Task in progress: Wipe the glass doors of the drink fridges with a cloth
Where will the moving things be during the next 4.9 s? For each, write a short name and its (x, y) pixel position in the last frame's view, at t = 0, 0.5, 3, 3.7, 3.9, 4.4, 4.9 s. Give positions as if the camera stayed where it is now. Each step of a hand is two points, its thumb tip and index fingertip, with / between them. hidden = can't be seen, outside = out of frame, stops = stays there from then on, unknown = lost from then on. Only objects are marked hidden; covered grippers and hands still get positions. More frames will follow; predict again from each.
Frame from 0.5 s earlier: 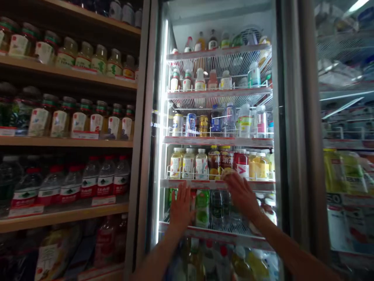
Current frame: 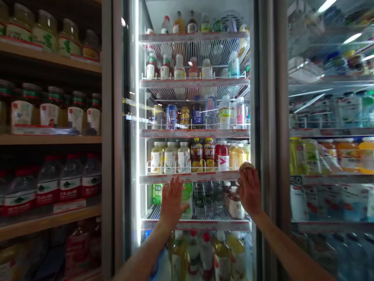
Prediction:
small beige cloth: (246, 167) (249, 191) (196, 165) (210, 163) (181, 165) (155, 171) (135, 166)
right hand: (243, 186)/(241, 172) (245, 197)/(244, 182) (205, 175)/(199, 164) (226, 170)/(226, 157) stops

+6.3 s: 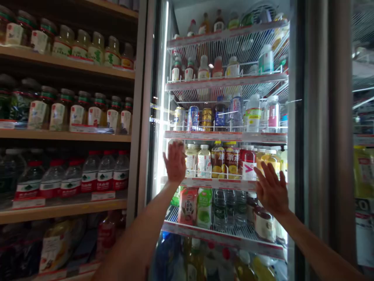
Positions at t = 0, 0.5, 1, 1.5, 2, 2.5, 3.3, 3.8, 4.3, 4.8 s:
small beige cloth: (176, 144) (174, 146) (173, 162) (161, 182) (161, 178) (183, 151) (162, 131) (165, 131) (161, 156) (194, 164)
left hand: (188, 158)/(187, 146) (190, 160)/(190, 148) (190, 175)/(189, 163) (175, 192)/(171, 181) (175, 189)/(170, 178) (186, 167)/(185, 155) (178, 141)/(174, 130) (181, 142)/(179, 131) (175, 166)/(170, 154) (200, 179)/(194, 165)
right hand: (256, 182)/(256, 168) (255, 181)/(256, 167) (255, 181)/(256, 167) (256, 181)/(256, 167) (257, 182)/(256, 168) (257, 182)/(256, 168) (256, 182)/(256, 168) (256, 183)/(257, 169) (256, 183)/(256, 169) (239, 186)/(238, 172)

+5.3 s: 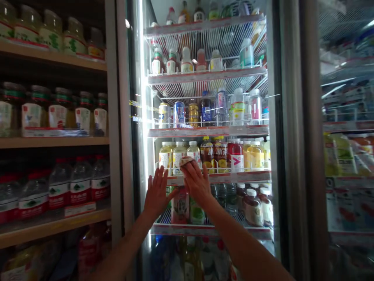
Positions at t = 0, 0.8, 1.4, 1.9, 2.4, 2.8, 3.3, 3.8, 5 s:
small beige cloth: (186, 162) (281, 171) (229, 176) (219, 194) (225, 204) (224, 215) (205, 220) (232, 222) (224, 187)
left hand: (176, 189)/(166, 170) (181, 192)/(168, 171) (183, 194)/(169, 174) (186, 202)/(172, 184) (187, 214)/(176, 194) (186, 215)/(176, 195) (185, 219)/(176, 197) (185, 219)/(176, 198) (195, 208)/(189, 185)
right hand: (187, 178)/(182, 167) (255, 180)/(262, 166) (231, 195)/(230, 180) (229, 211)/(224, 196) (236, 222)/(229, 206) (235, 230)/(230, 215) (214, 237)/(204, 225) (245, 240)/(237, 225) (236, 199)/(229, 186)

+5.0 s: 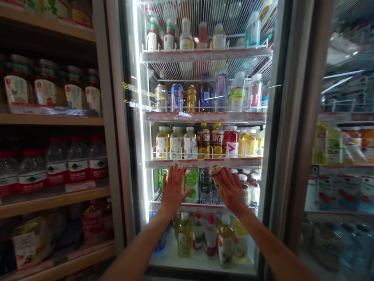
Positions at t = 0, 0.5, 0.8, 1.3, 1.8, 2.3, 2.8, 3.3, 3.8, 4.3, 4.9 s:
small beige cloth: (216, 170) (249, 157) (216, 167) (250, 155) (263, 148) (245, 146) (216, 157) (203, 158) (214, 153) (233, 138) (236, 113)
left hand: (188, 188)/(183, 168) (192, 193)/(184, 169) (192, 193)/(184, 169) (188, 187)/(184, 168) (187, 176)/(178, 156) (186, 176)/(179, 156) (186, 176)/(179, 156) (184, 177)/(179, 157) (175, 171)/(170, 153) (170, 167)/(160, 149) (174, 163)/(162, 142)
right hand: (226, 181)/(221, 169) (242, 173)/(243, 158) (226, 177)/(221, 165) (243, 170)/(243, 158) (244, 163)/(248, 150) (238, 162)/(239, 148) (222, 171)/(217, 159) (217, 167)/(208, 158) (218, 166)/(211, 156) (230, 154)/(226, 144) (232, 131)/(230, 120)

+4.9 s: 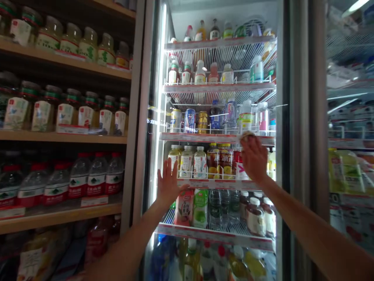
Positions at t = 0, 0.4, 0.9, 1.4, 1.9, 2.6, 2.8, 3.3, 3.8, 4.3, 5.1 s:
small beige cloth: (247, 137) (240, 137) (171, 157) (167, 198) (250, 178) (271, 238) (273, 196) (229, 198) (204, 227) (192, 203) (163, 216)
left hand: (186, 182)/(177, 161) (186, 182)/(177, 161) (167, 204)/(163, 183) (146, 235)/(145, 210) (200, 224)/(204, 204) (216, 235)/(219, 216) (213, 236)/(217, 217) (195, 235)/(197, 215) (182, 232)/(186, 213) (161, 230)/(166, 210) (141, 232)/(144, 210)
right hand: (245, 154)/(242, 144) (234, 153)/(231, 142) (186, 159)/(175, 153) (180, 198)/(166, 196) (253, 196)/(244, 187) (278, 248)/(268, 229) (269, 226)/(265, 207) (233, 222)/(226, 206) (211, 233)/(201, 217) (195, 226)/(186, 209) (174, 225)/(163, 217)

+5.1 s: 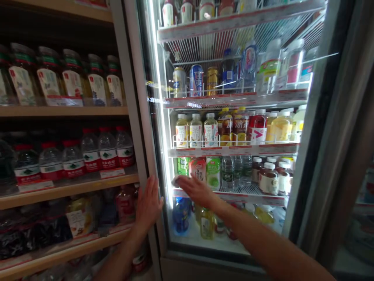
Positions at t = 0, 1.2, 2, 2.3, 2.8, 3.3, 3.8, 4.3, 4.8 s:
small beige cloth: (177, 182) (292, 154) (301, 156) (271, 154) (296, 141) (262, 142) (312, 113) (262, 128) (263, 119)
left hand: (159, 195)/(158, 178) (234, 182)/(229, 164) (225, 180)/(221, 162) (221, 180)/(217, 160) (219, 168)/(212, 148) (218, 168)/(212, 148) unknown
right hand: (189, 189)/(177, 183) (279, 179)/(278, 165) (276, 175)/(280, 161) (263, 172)/(261, 159) (279, 158)/(282, 144) (272, 152)/(266, 138) (282, 134)/(286, 119) (268, 141)/(261, 129) (272, 127)/(265, 115)

